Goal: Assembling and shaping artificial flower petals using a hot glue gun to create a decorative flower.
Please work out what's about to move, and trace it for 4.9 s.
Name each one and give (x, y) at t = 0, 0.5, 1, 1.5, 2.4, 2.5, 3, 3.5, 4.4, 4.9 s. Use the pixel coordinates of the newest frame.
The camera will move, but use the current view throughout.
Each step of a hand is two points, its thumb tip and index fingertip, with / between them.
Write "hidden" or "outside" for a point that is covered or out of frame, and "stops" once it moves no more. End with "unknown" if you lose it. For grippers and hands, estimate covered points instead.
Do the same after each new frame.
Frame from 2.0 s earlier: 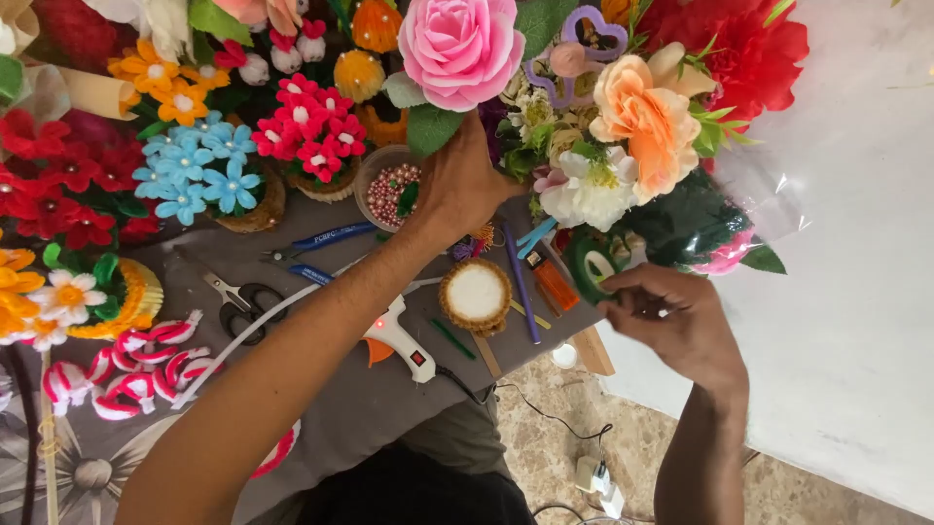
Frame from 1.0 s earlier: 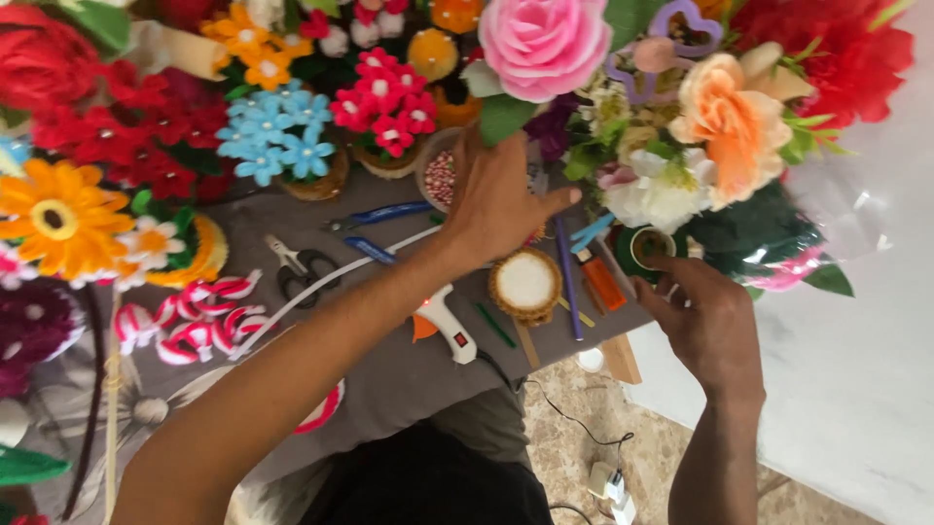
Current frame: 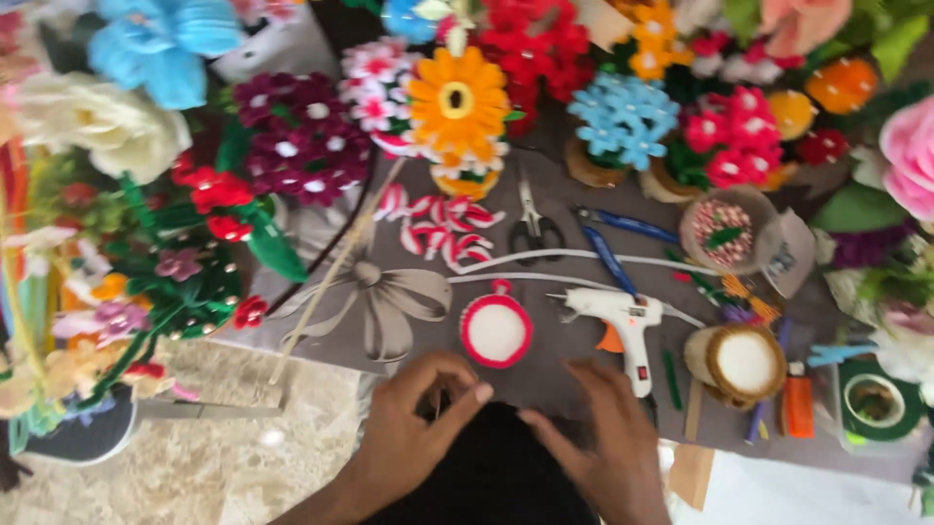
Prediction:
small red-rimmed pot with white top: (496, 331) (492, 339) (457, 337) (421, 339) (407, 322) (405, 322) (393, 317) (383, 293) stops
white pipe cleaners: (576, 267) (576, 267) (576, 267) (576, 267) (576, 267) (576, 267) (576, 267) (576, 267) (533, 277) (523, 257)
white hot glue gun: (620, 321) (620, 321) (620, 321) (620, 321) (620, 321) (620, 321) (613, 328) (596, 330) (570, 343) (570, 343)
left hand: (484, 388)/(473, 390) (453, 367)/(453, 366) (399, 343)/(397, 353) (370, 335)/(368, 345) (372, 323)/(376, 321) (423, 349)/(384, 300) (428, 344)/(386, 277) (416, 317)/(371, 255) (465, 383)/(453, 376) (504, 376)/(495, 332)
right hand: (528, 415)/(568, 367) (472, 372)/(513, 310) (437, 370)/(477, 301) (417, 374)/(434, 306) (614, 378)/(645, 368) (613, 371)/(643, 359) (609, 379)/(628, 373) (583, 324)/(598, 301) (564, 279)/(578, 279) (550, 271)/(552, 267)

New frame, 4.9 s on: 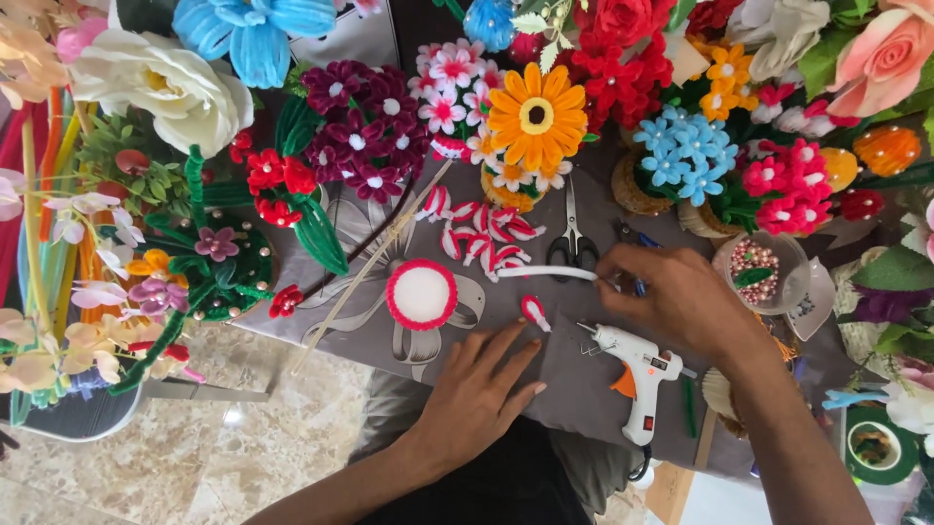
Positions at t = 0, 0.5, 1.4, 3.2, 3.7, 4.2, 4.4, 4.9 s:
small red-rimmed pot with white top: (420, 295) (420, 295) (420, 295) (420, 295) (420, 295) (420, 295) (420, 295) (409, 274)
white pipe cleaners: (569, 271) (457, 334) (294, 401) hidden hidden hidden hidden hidden
red and white pipe-cleaner petal: (534, 311) (534, 311) (534, 311) (534, 311) (534, 311) (534, 311) (526, 298) (520, 279)
left hand: (542, 388)/(536, 343) (463, 362)/(492, 374) (248, 453)/(280, 471) (72, 509)/(68, 493) unknown
right hand: (600, 290)/(600, 285) (527, 313)/(520, 296) (306, 396)/(292, 377) unknown

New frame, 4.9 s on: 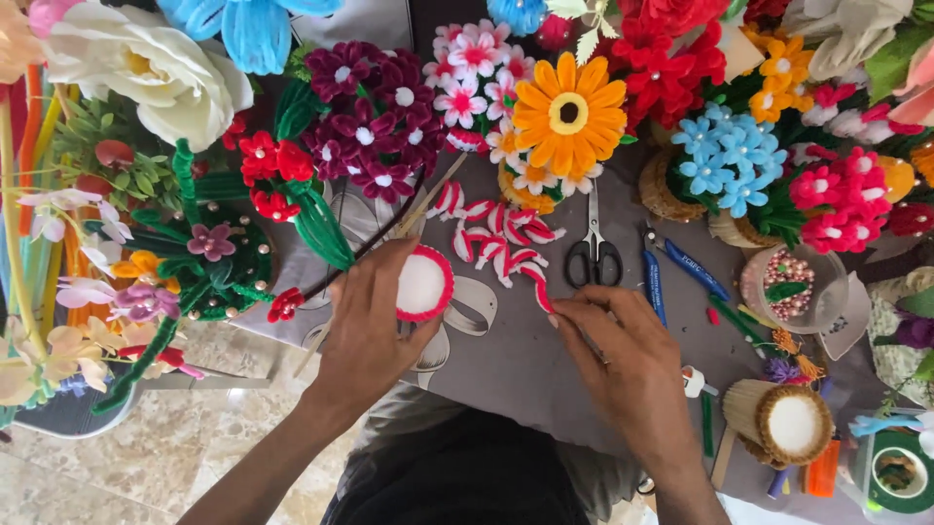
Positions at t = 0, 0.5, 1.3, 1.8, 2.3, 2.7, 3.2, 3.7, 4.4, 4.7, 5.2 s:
red and white pipe-cleaner petal: (543, 296) (548, 296) (541, 303) (537, 305) (546, 306) (553, 286) (492, 252) (525, 273) (668, 257) (693, 242) (684, 245)
red and white pipe-cleaner petal: hidden hidden hidden (532, 266) (532, 266) (532, 266) (536, 271) (570, 281) (704, 274) (729, 257) (724, 255)
left hand: (443, 312)/(416, 247) (448, 310)/(407, 247) (447, 312)/(399, 245) (456, 316)/(410, 253) (545, 334)/(552, 313) (556, 312)/(561, 301) (498, 272)/(500, 265) (525, 293)/(526, 288) (667, 285)/(671, 273) (692, 271)/(695, 253) (685, 278)/(688, 258)
right hand: (557, 323)/(553, 305) (561, 325)/(558, 306) (555, 333)/(550, 311) (547, 335)/(545, 317) (559, 332)/(553, 320) (570, 320)/(565, 299) (537, 290)/(542, 275) (583, 289)/(571, 281) (691, 297)/(724, 259) (716, 281)/(743, 249) (709, 277)/(740, 250)

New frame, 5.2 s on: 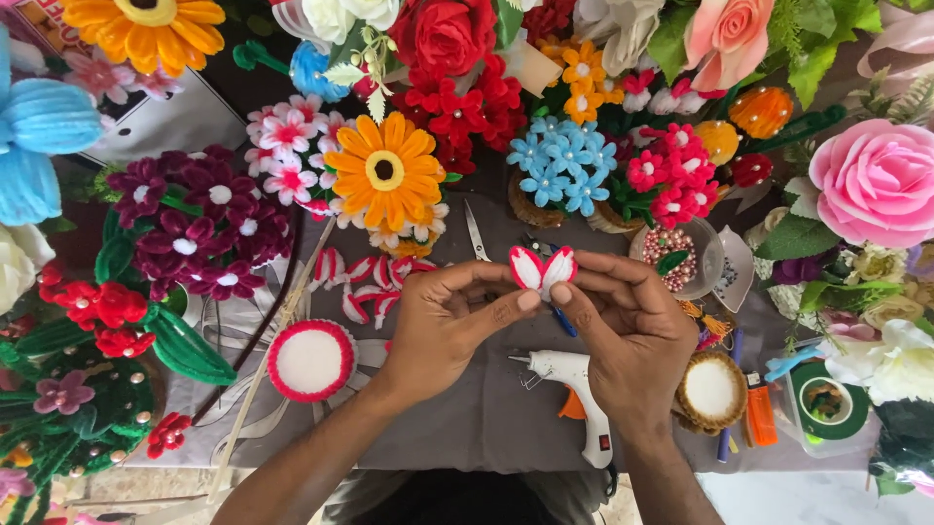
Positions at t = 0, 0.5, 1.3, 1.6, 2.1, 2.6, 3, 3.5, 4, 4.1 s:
red and white pipe-cleaner petal: (525, 268) (517, 275) (502, 278) (499, 276) (491, 266) (444, 258) (386, 276) (380, 291) (480, 297) (482, 294)
red and white pipe-cleaner petal: (558, 270) (549, 273) (535, 272) (530, 272) (520, 265) (476, 258) (413, 271) (414, 288) (517, 289) (518, 285)
left hand: (531, 301)/(534, 279) (526, 308)/(529, 279) (523, 307)/(526, 277) (521, 304)/(523, 281) (509, 296)/(511, 277) (462, 296)/(469, 297) (407, 312)/(417, 312) (410, 320)/(413, 326) (505, 318)/(501, 307) (507, 318)/(505, 307)
right hand: (559, 291)/(580, 257) (550, 298)/(570, 262) (537, 296)/(557, 263) (531, 295)/(553, 262) (532, 290)/(544, 257) (502, 310)/(498, 301) (418, 358)/(423, 351) (440, 350)/(436, 338) (543, 321)/(538, 314) (546, 320)/(540, 310)

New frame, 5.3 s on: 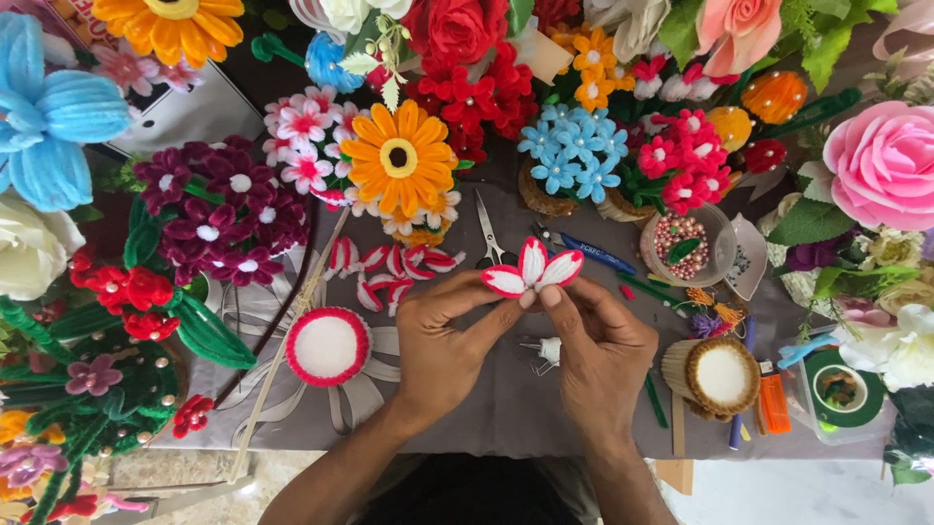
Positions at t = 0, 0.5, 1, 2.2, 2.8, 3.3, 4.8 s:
red and white pipe-cleaner petal: (504, 281) (509, 302) (509, 314) (470, 318) hidden hidden hidden
red and white pipe-cleaner petal: (533, 261) (533, 275) (532, 285) (485, 293) hidden hidden hidden
red and white pipe-cleaner petal: (560, 268) (564, 277) (565, 290) (542, 294) (522, 298) (540, 312) (545, 312)
left hand: (528, 298)/(526, 284) (533, 316)/(533, 299) (532, 328)/(530, 310) (486, 328)/(482, 312) (512, 336)/(515, 301) (531, 333)/(538, 333) (530, 333)/(533, 330)
right hand: (549, 294)/(549, 272) (554, 304)/(543, 294) (552, 316)/(543, 305) (536, 319)/(529, 310) (532, 320)/(521, 315) (549, 316)/(550, 296) (550, 315)/(565, 285)

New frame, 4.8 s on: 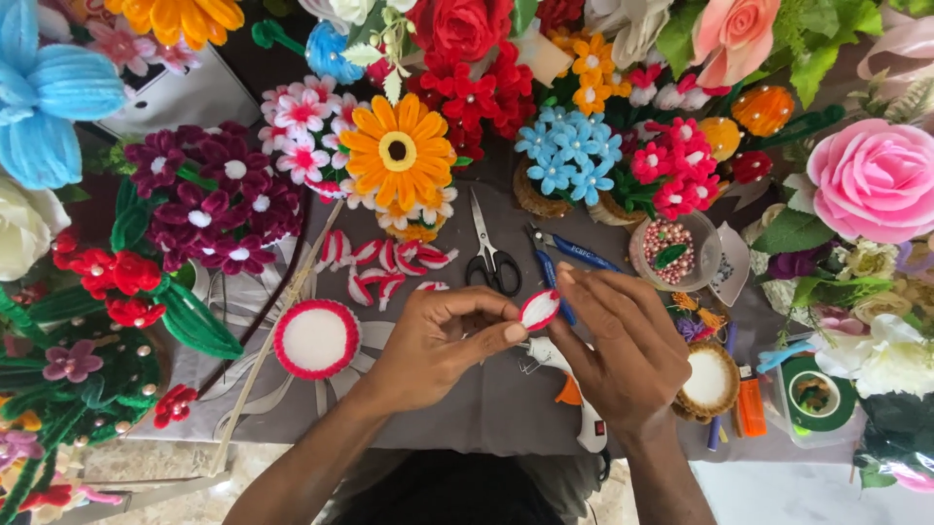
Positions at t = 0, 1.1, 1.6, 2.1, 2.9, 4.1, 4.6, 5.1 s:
white hot glue gun: (558, 360) (558, 360) (558, 360) (558, 360) (558, 360) (710, 351) (644, 336) (625, 326)
red and white pipe-cleaner petal: hidden hidden hidden (467, 301) (481, 294) (566, 282) (542, 285) (529, 278)
red and white pipe-cleaner petal: (540, 309) (535, 311) (523, 294) (520, 285) (514, 266) stops
left hand: (524, 330)/(526, 328) (527, 329)/(527, 323) (511, 318)/(511, 312) (474, 317)/(468, 294) (481, 318)/(481, 317) (565, 301)/(571, 308) (547, 288)/(550, 304) (534, 282)/(542, 292)
right hand: (543, 313)/(560, 284) (540, 305)/(533, 288) (544, 290)/(550, 259) (524, 289)/(526, 288) (575, 416)/(613, 404) (574, 319)/(597, 308) (562, 346)/(563, 314) (596, 333)/(564, 310)

